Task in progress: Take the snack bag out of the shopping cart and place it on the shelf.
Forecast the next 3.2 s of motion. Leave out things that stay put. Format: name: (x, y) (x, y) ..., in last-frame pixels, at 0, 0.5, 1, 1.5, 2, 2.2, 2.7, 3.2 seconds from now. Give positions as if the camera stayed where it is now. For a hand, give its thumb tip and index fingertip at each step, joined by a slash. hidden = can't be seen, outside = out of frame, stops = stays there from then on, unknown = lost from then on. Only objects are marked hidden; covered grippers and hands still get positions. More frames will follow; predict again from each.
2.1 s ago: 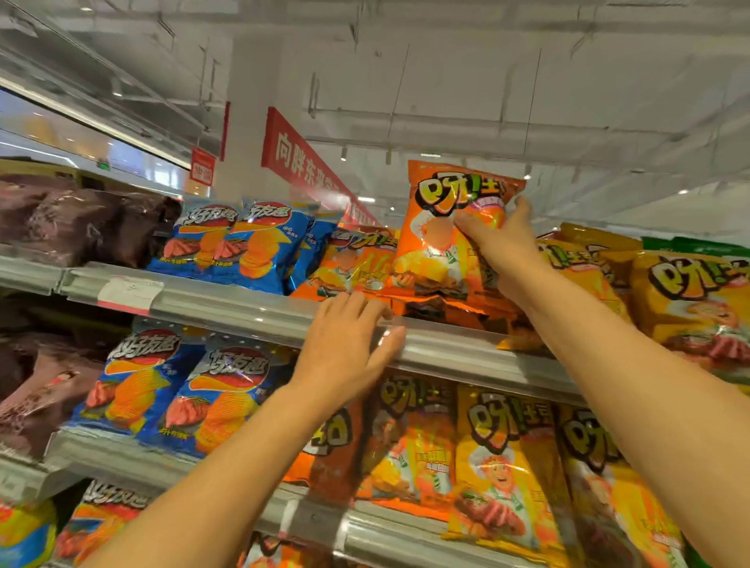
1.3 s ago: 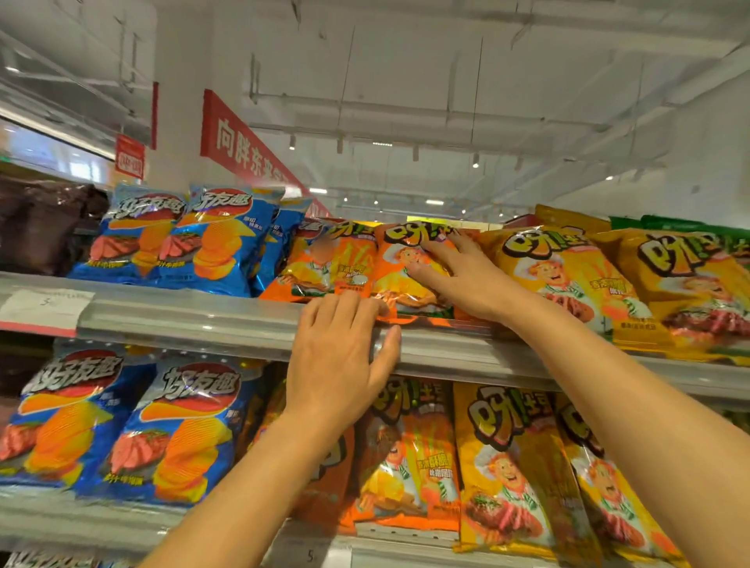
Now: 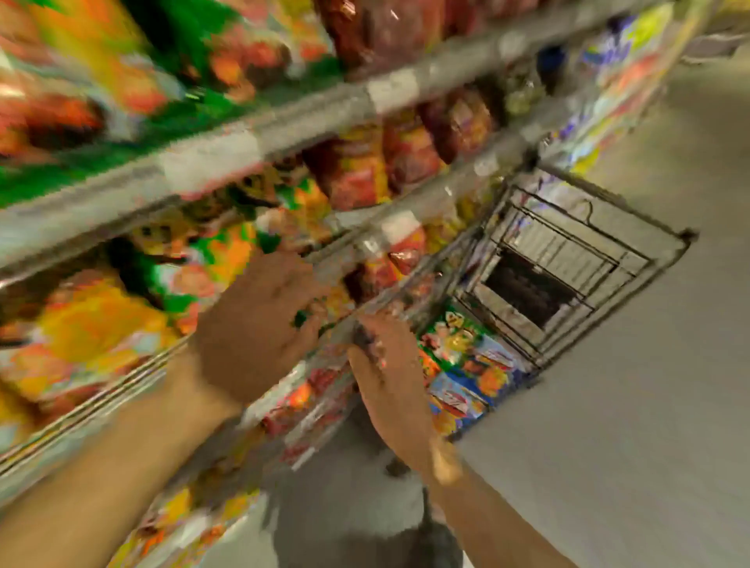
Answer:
orange potato stick bag: (427, 365) (427, 365) (427, 365) (415, 361) (434, 320) (426, 319) hidden hidden
green potato stick bag: (452, 336) (452, 336) (452, 336) (451, 332) (501, 273) (522, 253) (414, 218) hidden
left hand: (318, 303)/(316, 275) (435, 352)/(422, 337) (410, 375)/(392, 354) (412, 374)/(397, 369) (430, 327)/(416, 336) (426, 325)/(408, 333) outside unknown
right hand: (363, 355)/(367, 328) (470, 345)/(474, 348) (456, 336)/(464, 346) (451, 337)/(460, 345) (502, 289)/(509, 288) (531, 277)/(535, 276) (451, 256)/(454, 248) unknown

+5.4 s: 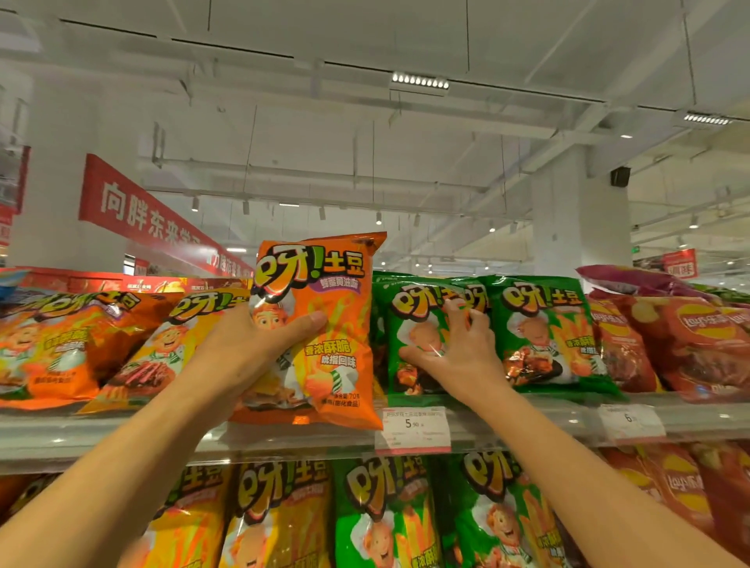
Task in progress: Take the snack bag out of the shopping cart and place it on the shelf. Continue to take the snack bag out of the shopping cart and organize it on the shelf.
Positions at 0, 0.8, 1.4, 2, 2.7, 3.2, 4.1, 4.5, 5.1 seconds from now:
orange potato stick bag: (314, 330) (313, 332) (287, 319) outside (34, 343) (42, 346) hidden hidden hidden
green potato stick bag: (545, 334) (512, 330) (496, 343) hidden hidden hidden hidden hidden hidden
left hand: (321, 314)/(300, 326) (328, 313)/(301, 325) (274, 312)/(265, 306) outside outside outside outside outside outside
right hand: (398, 352)/(445, 298) (499, 358)/(515, 318) (334, 341)/(332, 305) outside outside outside outside unknown

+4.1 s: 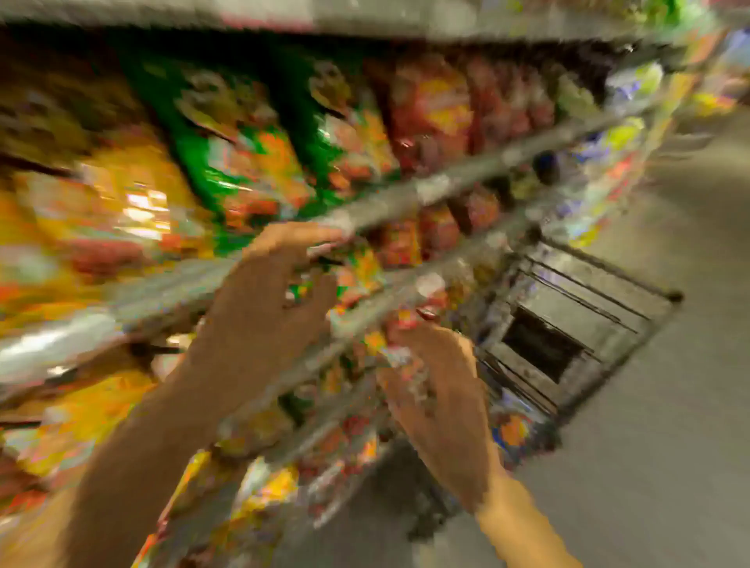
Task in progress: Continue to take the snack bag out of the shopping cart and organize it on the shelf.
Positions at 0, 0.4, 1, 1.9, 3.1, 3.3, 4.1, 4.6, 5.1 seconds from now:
blue potato chip bag: hidden (465, 455) (465, 455) (458, 434) outside outside hidden hidden hidden
blue potato chip bag: (512, 424) (512, 424) (512, 424) (510, 415) (427, 482) outside outside hidden hidden
left hand: (353, 288)/(357, 261) (478, 367)/(475, 356) (463, 420)/(451, 412) (459, 434)/(446, 429) outside outside unknown
right hand: (395, 375)/(399, 344) (518, 430)/(520, 410) (502, 395)/(512, 397) (504, 421)/(496, 415) (438, 529)/(411, 450) outside outside unknown

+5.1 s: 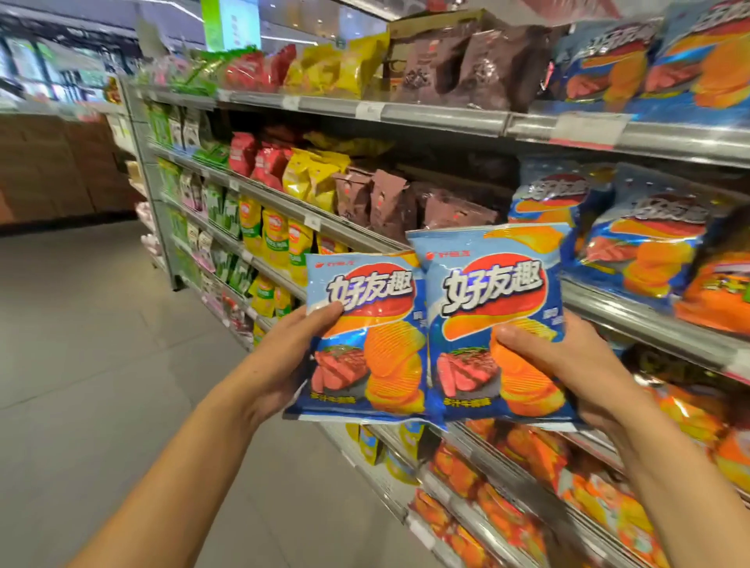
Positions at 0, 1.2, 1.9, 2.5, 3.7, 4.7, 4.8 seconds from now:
blue potato chip bag: (366, 340) outside (591, 20) (595, 72) (579, 58) (584, 66) (586, 68)
blue potato chip bag: (495, 328) outside outside (739, 56) (716, 40) stops
left hand: (343, 308)/(354, 310) outside outside (603, 45)/(596, 42) (633, 93)/(658, 39) (628, 134)/(631, 89) (630, 136)/(629, 93)
right hand: (502, 338)/(499, 309) outside outside (749, 18)/outside (704, 2)/outside (567, 47)/(592, 19) (576, 49)/(602, 20)

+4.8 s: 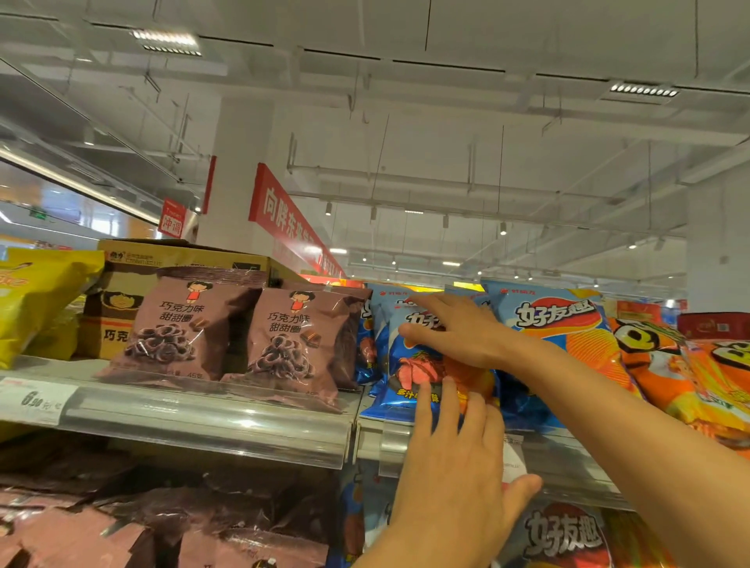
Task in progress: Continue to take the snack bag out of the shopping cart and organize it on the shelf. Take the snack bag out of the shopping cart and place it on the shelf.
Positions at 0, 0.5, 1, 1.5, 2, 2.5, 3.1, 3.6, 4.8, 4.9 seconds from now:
orange potato stick bag: (730, 381) (730, 381) (730, 381) (730, 381) (730, 381) (730, 381) (730, 381) outside outside outside
orange potato stick bag: (662, 372) (662, 372) (662, 372) (662, 372) (662, 372) outside (746, 384) outside outside outside
blue potato chip bag: (565, 349) (565, 349) (565, 349) (563, 357) (555, 356) (528, 350) stops
left hand: (539, 469)/(490, 391) (526, 482)/(494, 388) (501, 498)/(467, 391) (600, 474)/(546, 400) (699, 452)/(623, 410) (731, 430)/(675, 378) outside/(688, 410) outside/(705, 401) outside outside
right hand: (403, 326)/(409, 293) (399, 328)/(401, 305) (370, 323)/(378, 311) (573, 307)/(556, 282) (659, 305)/(631, 282) (747, 417)/(720, 358) (734, 411)/(708, 370) outside outside outside

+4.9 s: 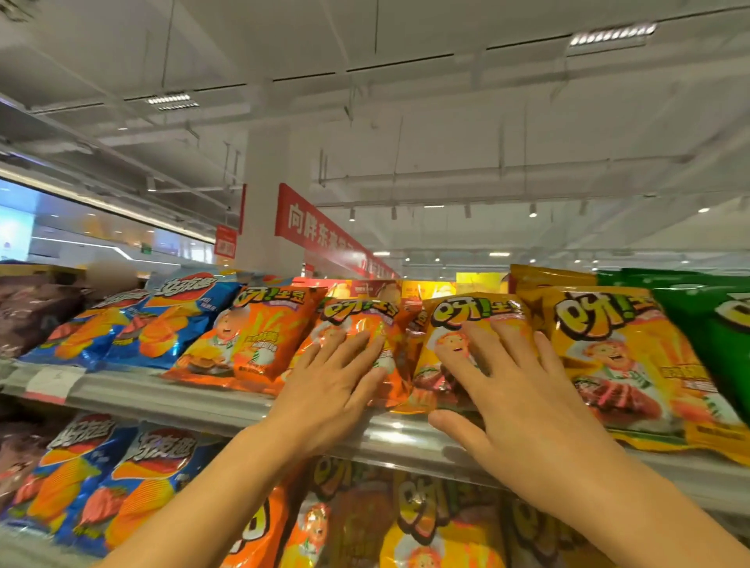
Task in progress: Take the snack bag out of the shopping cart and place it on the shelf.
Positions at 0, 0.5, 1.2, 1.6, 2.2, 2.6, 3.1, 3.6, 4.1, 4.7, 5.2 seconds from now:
green potato stick bag: (715, 340) (715, 340) (715, 340) (715, 340) (715, 340) (715, 340) (715, 340) (715, 340) outside outside outside
left hand: (380, 372)/(382, 337) (522, 390)/(519, 338) (551, 451)/(525, 396) (593, 460)/(555, 398) outside outside outside outside outside outside outside
right hand: (429, 410)/(436, 333) (511, 424)/(497, 375) (597, 452)/(602, 370) (644, 493)/(614, 396) outside outside outside outside outside outside outside

